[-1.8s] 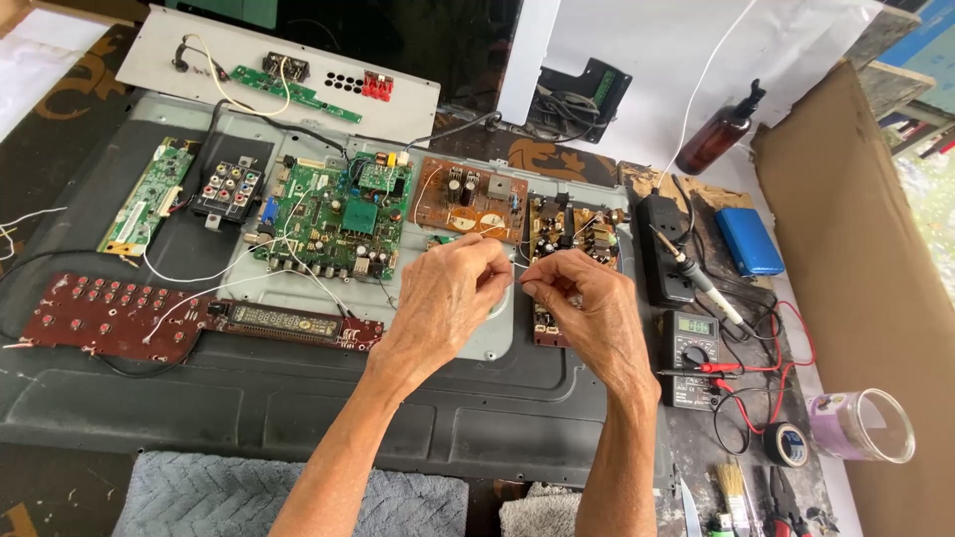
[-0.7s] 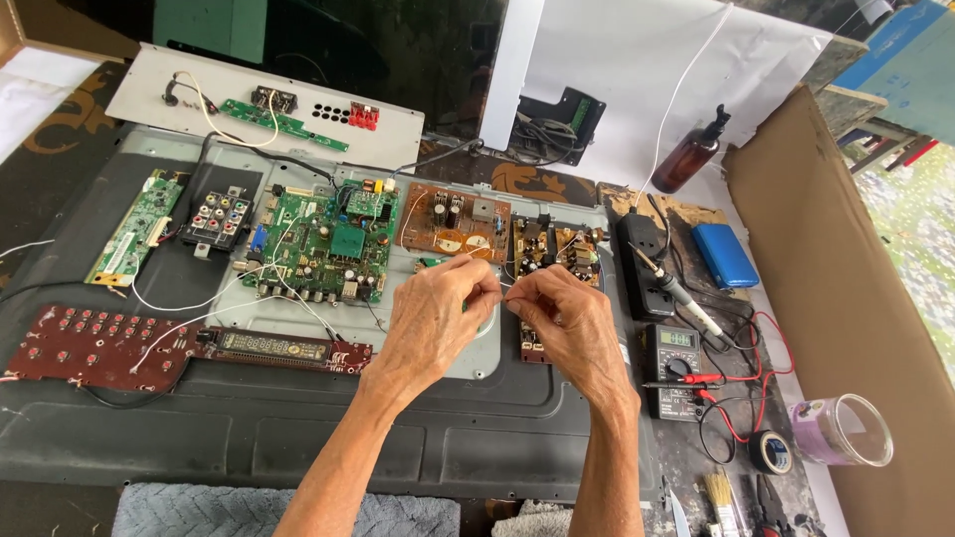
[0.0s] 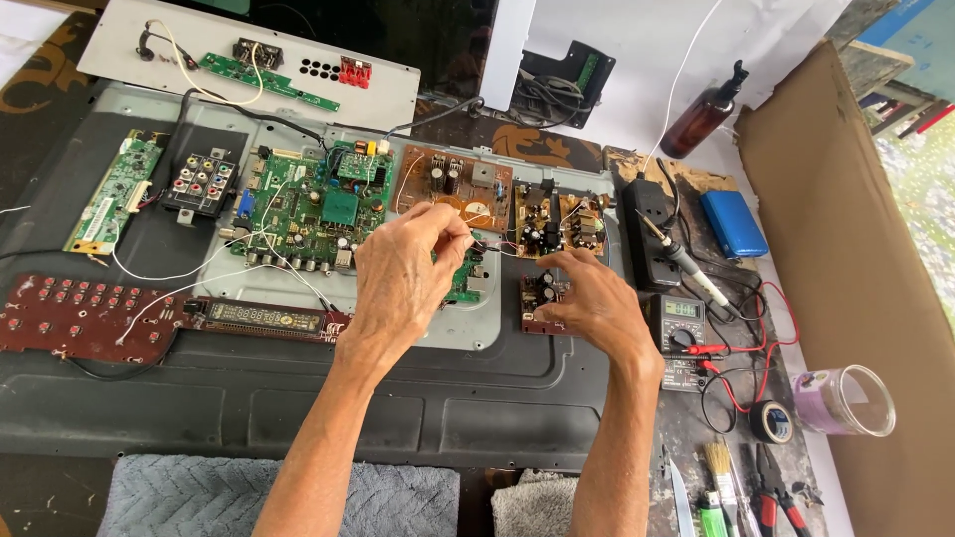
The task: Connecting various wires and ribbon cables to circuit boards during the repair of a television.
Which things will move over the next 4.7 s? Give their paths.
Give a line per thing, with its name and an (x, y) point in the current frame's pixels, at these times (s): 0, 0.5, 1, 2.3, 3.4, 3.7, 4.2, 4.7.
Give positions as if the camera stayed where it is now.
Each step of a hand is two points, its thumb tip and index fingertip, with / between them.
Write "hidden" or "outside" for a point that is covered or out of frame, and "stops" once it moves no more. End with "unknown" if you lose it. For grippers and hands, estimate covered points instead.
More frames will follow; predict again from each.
thin red wire: (500, 251) (505, 251) (515, 266) (516, 272) (519, 272) (518, 268) (517, 268) (506, 257)
left hand: (463, 239)/(464, 249) (472, 249)/(473, 259) (484, 263)/(484, 277) (504, 269)/(507, 275) (505, 275)/(508, 276) (505, 274)/(508, 275) (502, 277)/(507, 276) (487, 250)/(486, 264)
right hand: (537, 321)/(535, 268) (554, 292)/(544, 264) (535, 262)/(537, 242) (517, 276)/(519, 276) (516, 274)/(519, 275) (519, 273)/(520, 273) stops

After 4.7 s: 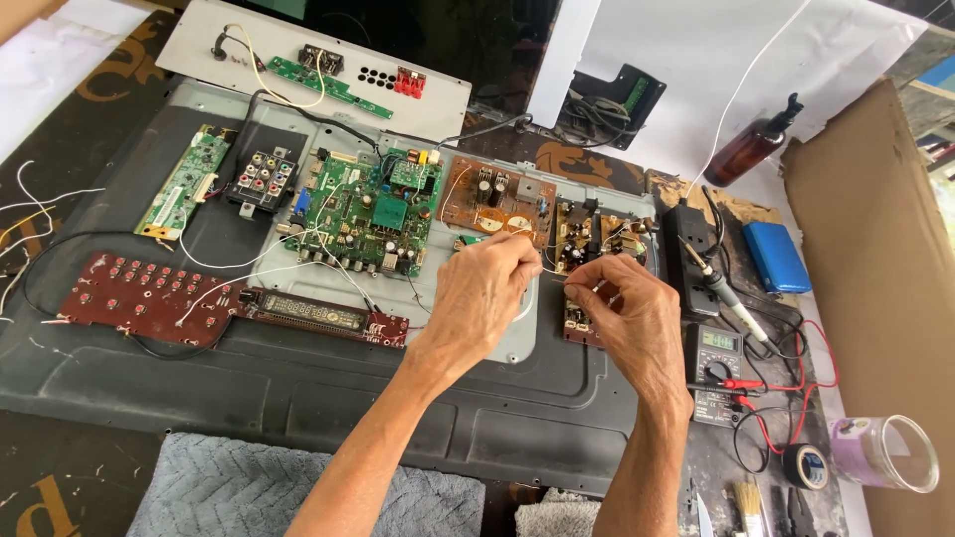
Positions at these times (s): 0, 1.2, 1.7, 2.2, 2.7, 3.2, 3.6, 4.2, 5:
left hand: (534, 266)/(532, 280) (539, 284)/(538, 288) (537, 284)/(537, 289) (536, 278)/(532, 290) (534, 278)/(525, 291) (515, 258)/(518, 263) (539, 282)/(538, 285) (534, 285)/(532, 293) (535, 281)/(530, 291)
right hand: (565, 285)/(568, 288) (563, 286)/(564, 291) (561, 287)/(563, 291) (558, 288)/(560, 287) stops

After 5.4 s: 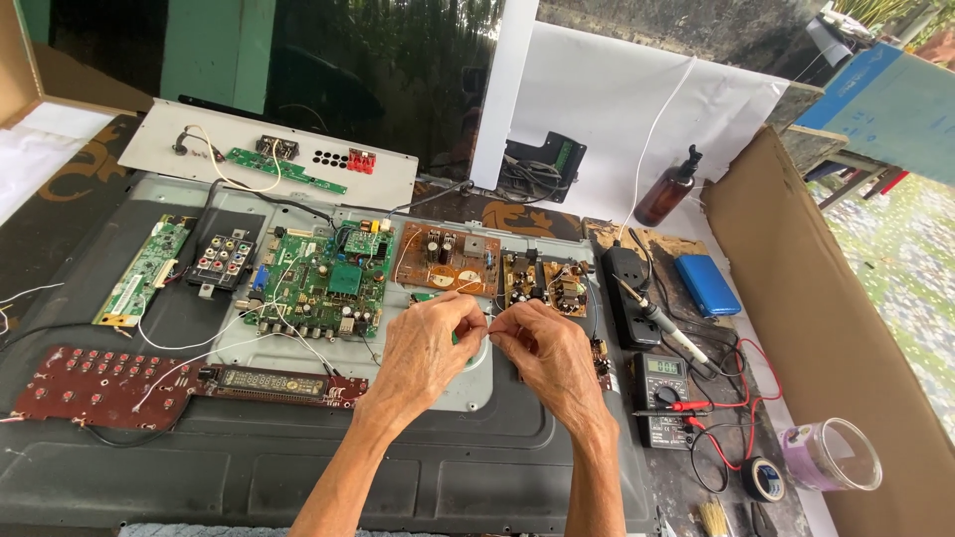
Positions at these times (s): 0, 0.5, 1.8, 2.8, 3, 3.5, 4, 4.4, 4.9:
thin red wire: (489, 331) (489, 332) (492, 335) (505, 321) (530, 318) (552, 322) (561, 318) (544, 319) (526, 321)
left hand: (478, 332)/(475, 342) (482, 330)/(477, 341) (483, 332)/(475, 343) (432, 298)/(443, 306) (427, 297)/(432, 300) (427, 311)/(434, 313) (433, 309)/(443, 308) (450, 316)/(460, 313) (459, 318)/(462, 321)
right hand: (493, 335)/(494, 339) (492, 336)/(493, 339) (499, 342)/(502, 346) (522, 326)/(514, 321) (542, 312)/(539, 308) (555, 306)/(561, 305) (560, 306)/(567, 302) (550, 307)/(555, 305) (531, 317)/(535, 316)

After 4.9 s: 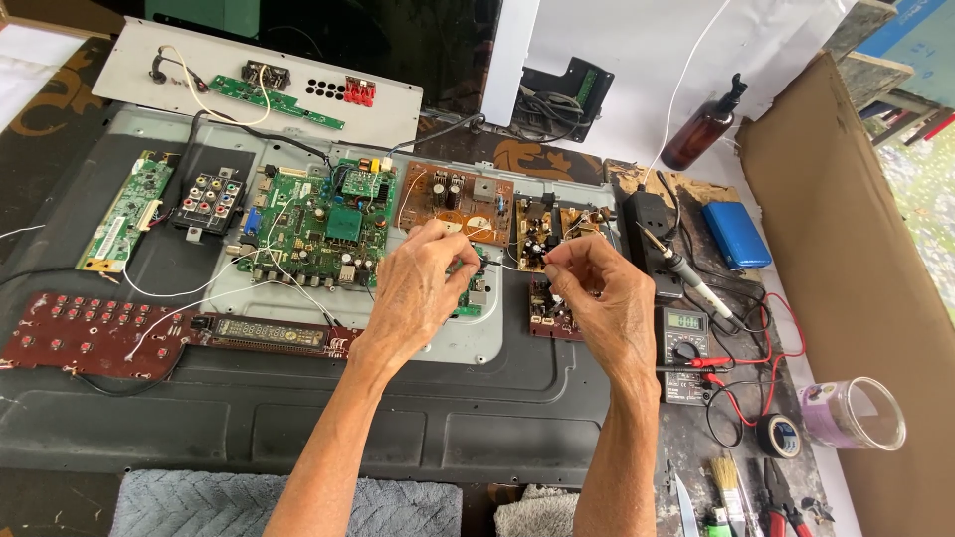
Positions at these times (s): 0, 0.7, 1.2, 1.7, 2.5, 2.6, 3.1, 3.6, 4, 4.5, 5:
thin red wire: (543, 272) (511, 272) (506, 272) (519, 273) (560, 267) (567, 263) (522, 271) (452, 315) (481, 283) stops
left hand: (468, 267)/(473, 271) (484, 282)/(489, 287) (489, 287)/(490, 292) (477, 278)/(482, 282) (462, 281)/(468, 285) (462, 281)/(467, 283) (465, 283)/(471, 282) (451, 272)/(456, 272) (459, 279)/(468, 279) (474, 286)/(477, 286) (477, 286)/(475, 289)
right hand: (550, 267)/(553, 265) (519, 285)/(522, 283) (515, 288)/(514, 282) (528, 283)/(527, 278) (565, 253)/(576, 251) (567, 251)/(581, 249) (522, 274)/(528, 262) (465, 318)/(460, 311) (495, 290)/(493, 283) stops

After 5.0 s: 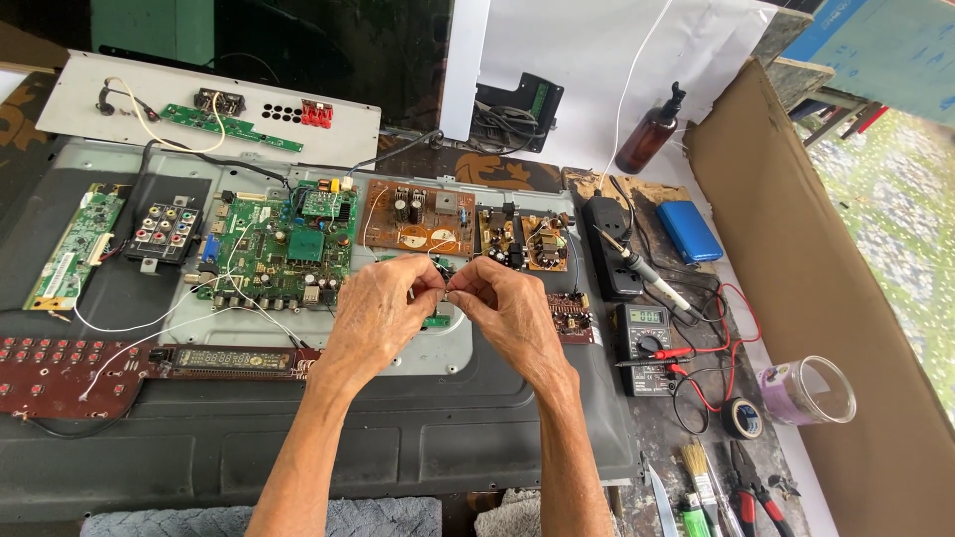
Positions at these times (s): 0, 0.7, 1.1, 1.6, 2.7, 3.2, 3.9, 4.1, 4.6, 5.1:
left hand: (440, 296)/(438, 300) (438, 299)/(443, 300) (440, 299)/(444, 302) (436, 297)/(441, 301) (442, 298)/(448, 298) (441, 294)/(452, 298) (443, 294)/(449, 296) (445, 295)/(451, 297) (411, 263)/(419, 263) (454, 291)/(457, 289)

